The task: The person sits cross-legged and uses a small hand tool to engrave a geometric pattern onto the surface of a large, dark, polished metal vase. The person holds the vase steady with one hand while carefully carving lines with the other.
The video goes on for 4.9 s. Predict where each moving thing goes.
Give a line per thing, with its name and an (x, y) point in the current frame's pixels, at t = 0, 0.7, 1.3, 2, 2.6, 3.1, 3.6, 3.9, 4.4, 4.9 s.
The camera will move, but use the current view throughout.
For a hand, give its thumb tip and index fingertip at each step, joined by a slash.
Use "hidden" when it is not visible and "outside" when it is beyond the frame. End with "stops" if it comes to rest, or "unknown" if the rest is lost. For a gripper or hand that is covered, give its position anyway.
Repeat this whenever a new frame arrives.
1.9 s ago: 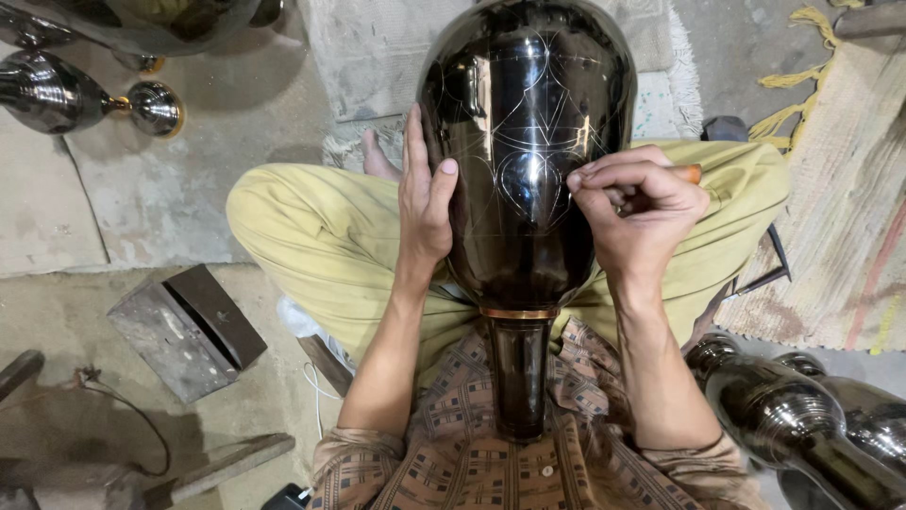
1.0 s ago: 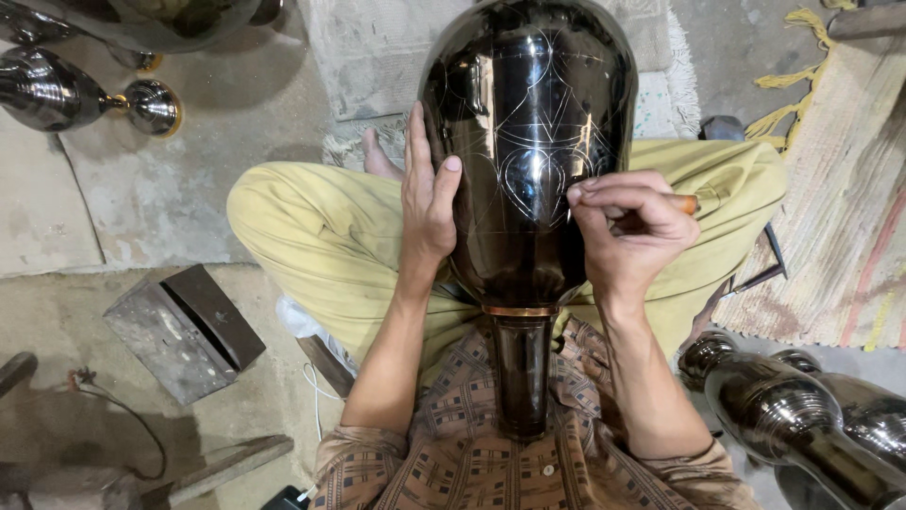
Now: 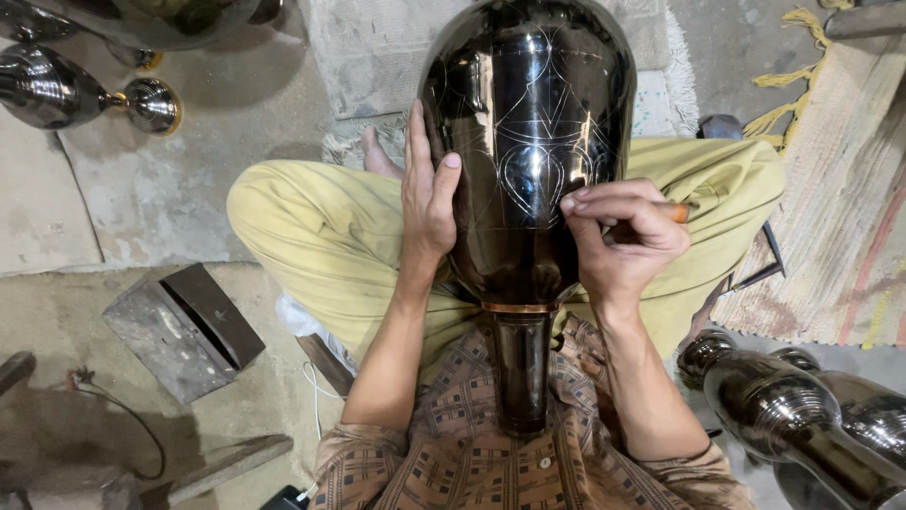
orange-handled engraving tool: (628, 213) (642, 170) (641, 172) (635, 171) (633, 170) (630, 168) (628, 169) (627, 169) (641, 235) (580, 338)
left hand: (453, 157)/(414, 107) (454, 158)/(418, 104) (450, 154)/(417, 96) (453, 155)/(416, 98) (452, 154)/(415, 99) (450, 155)/(416, 100) (452, 156)/(415, 101) (451, 156)/(417, 101) (447, 158)/(412, 98) (488, 106)/(451, 14)
right hand: (566, 197)/(582, 210) (597, 154)/(611, 140) (597, 150)/(608, 147) (592, 152)/(600, 147) (587, 154)/(595, 149) (577, 152)/(586, 148) (580, 154)/(586, 151) (578, 156)/(582, 154) (590, 241)/(596, 216) (510, 385)/(558, 319)

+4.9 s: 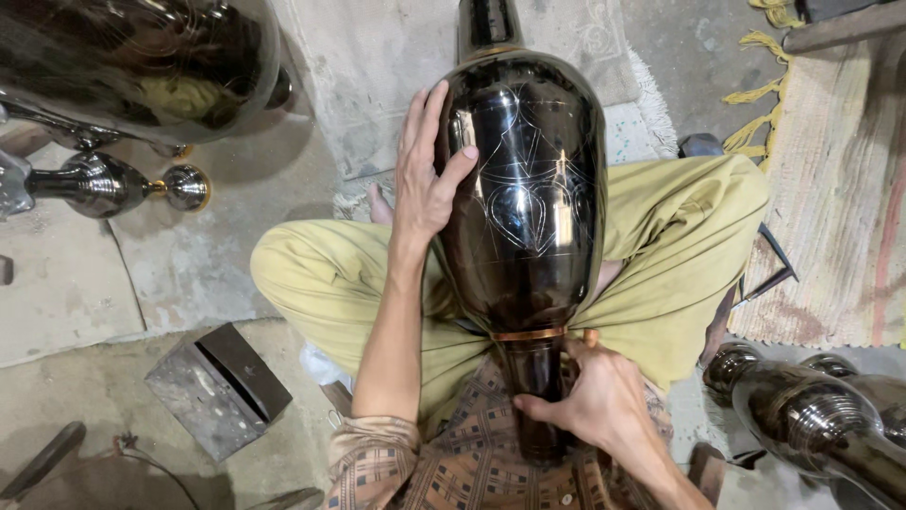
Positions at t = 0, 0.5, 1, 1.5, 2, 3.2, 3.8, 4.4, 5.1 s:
large dark engraved metal vase: (520, 193) (526, 181) (520, 179) stops
orange-handled engraving tool: (589, 354) (679, 317) (596, 208) (595, 200) (585, 201) (584, 200) (576, 204) stops
left hand: (474, 153)/(436, 83) (461, 176)/(401, 130) (467, 174)/(407, 129) stops
right hand: (526, 406)/(566, 339) (630, 360)/(649, 303) (550, 192)/(562, 179) (551, 185)/(558, 176) (544, 186)/(545, 181) (545, 186)/(544, 181) (536, 194)/(534, 187) stops

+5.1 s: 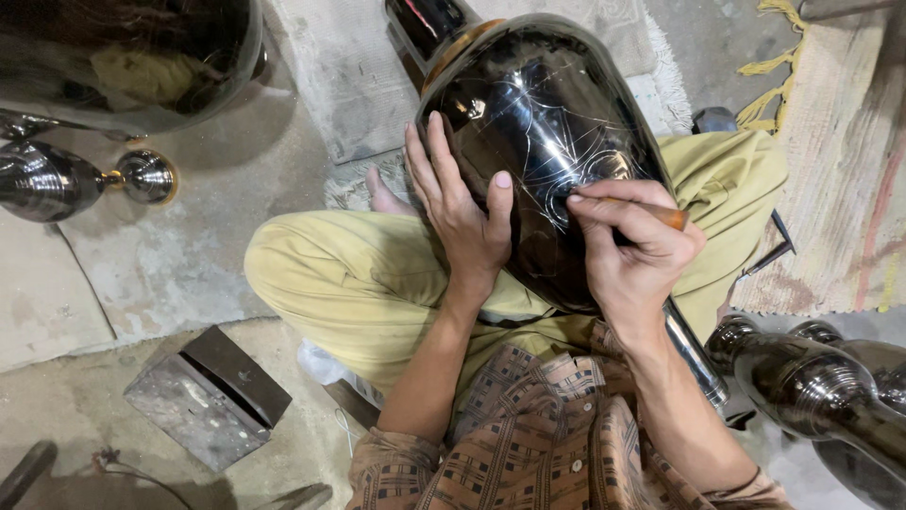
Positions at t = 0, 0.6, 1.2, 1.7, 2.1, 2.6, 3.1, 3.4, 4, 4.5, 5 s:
large dark engraved metal vase: (544, 162) (550, 170) (535, 165) (541, 178) (522, 182) (526, 179) (522, 172) (522, 170) stops
orange-handled engraving tool: (627, 210) (754, 236) (664, 270) (695, 260) (745, 245) (710, 212) (628, 195) (625, 193) (620, 194) (618, 190) (616, 179)
left hand: (505, 172)/(432, 116) (499, 167)/(427, 99) (497, 124)/(458, 26) (533, 131)/(495, 38) (643, 374)/(652, 354) (562, 276)/(468, 214) (569, 274)/(466, 212) (566, 274)/(466, 210) stops
right hand: (585, 200)/(578, 195) (689, 230)/(704, 213) (616, 286)/(635, 235) (654, 271)/(660, 230) (701, 245)/(712, 208) (663, 210)/(683, 182) (574, 182)/(600, 154) (574, 181)/(585, 175) (566, 183)/(575, 178) stops

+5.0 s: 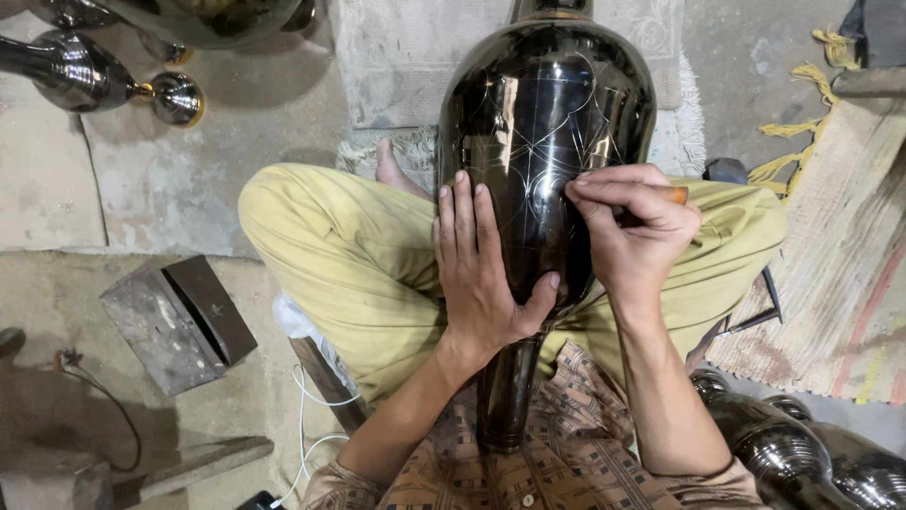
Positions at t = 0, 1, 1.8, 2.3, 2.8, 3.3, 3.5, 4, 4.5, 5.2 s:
orange-handled engraving tool: (627, 193) (628, 187) (625, 196) (623, 195) (624, 201) (625, 204) (671, 166) stops
right hand: (574, 188)/(580, 184) (577, 187)/(581, 188) (575, 201)/(578, 203) (572, 203)/(576, 204) (586, 218)/(581, 220) (586, 225)/(589, 225) (623, 170)/(643, 142) (611, 173)/(618, 171) stops

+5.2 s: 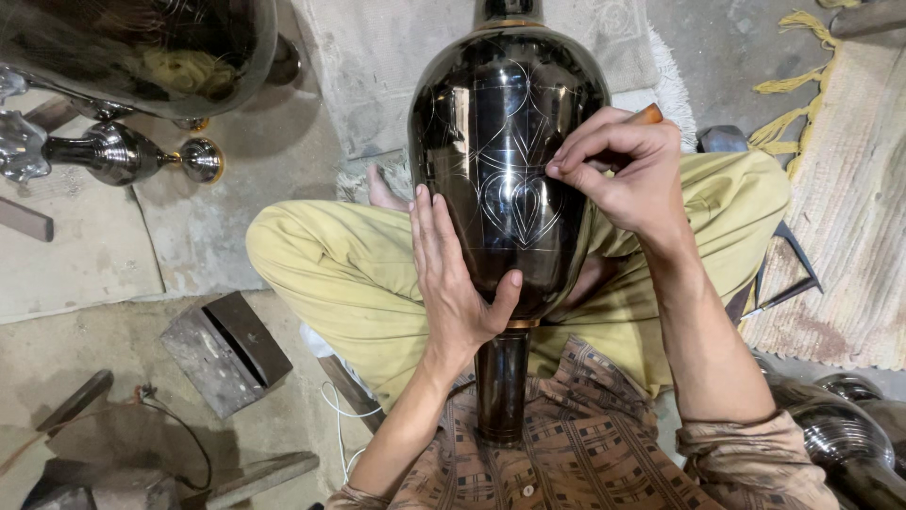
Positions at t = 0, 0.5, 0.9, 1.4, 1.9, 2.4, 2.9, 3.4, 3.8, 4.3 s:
orange-handled engraving tool: (607, 142) (617, 163) (617, 164) (621, 177) (622, 191) (625, 204) (617, 222) (614, 231) (613, 235) (607, 240)
right hand: (558, 162)/(563, 166) (565, 172)/(576, 175) (562, 171)/(573, 173) (568, 176)/(581, 181) (569, 184)/(582, 191) (572, 191)/(587, 200) (569, 200)/(578, 210) (564, 208)/(576, 220) (565, 211)/(574, 223) (556, 217)/(565, 230)

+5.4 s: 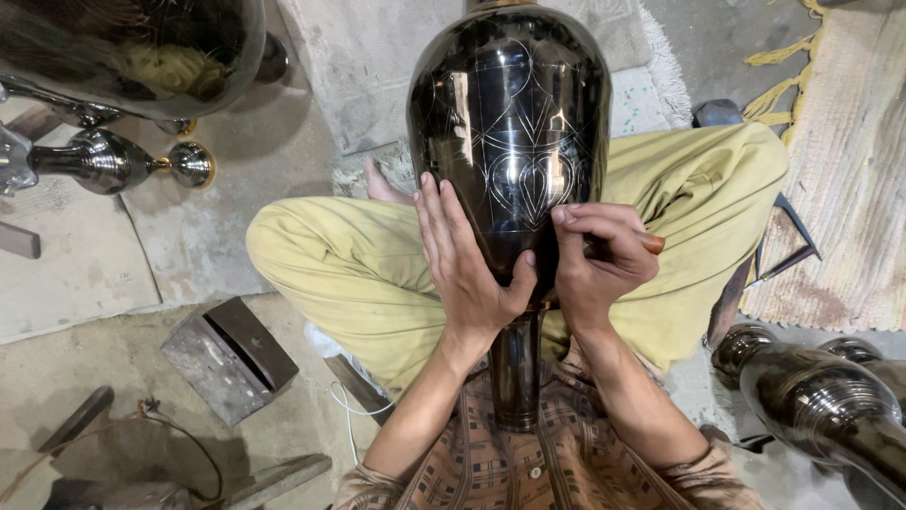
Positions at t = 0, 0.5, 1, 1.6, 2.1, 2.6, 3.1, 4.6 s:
large dark engraved metal vase: (510, 162) (509, 164) (509, 169) (519, 178) (510, 171) (505, 187) (500, 180) (509, 164)
orange-handled engraving tool: (609, 231) (602, 240) (611, 231) (676, 183) (640, 141) (647, 175) (633, 152) (617, 112)
left hand: (528, 249)/(439, 183) (528, 250)/(441, 185) (529, 253)/(439, 188) (453, 175)/(408, 135) (420, 165)/(406, 123) (404, 195)/(364, 162) (473, 231)/(415, 171) (480, 224)/(420, 165)
right hand: (557, 208)/(566, 224) (546, 222)/(555, 236) (561, 217)/(569, 226) (655, 174)/(646, 168) (621, 123)/(613, 122) (609, 161)/(605, 136) (591, 165)/(597, 138) (573, 149)/(579, 152)

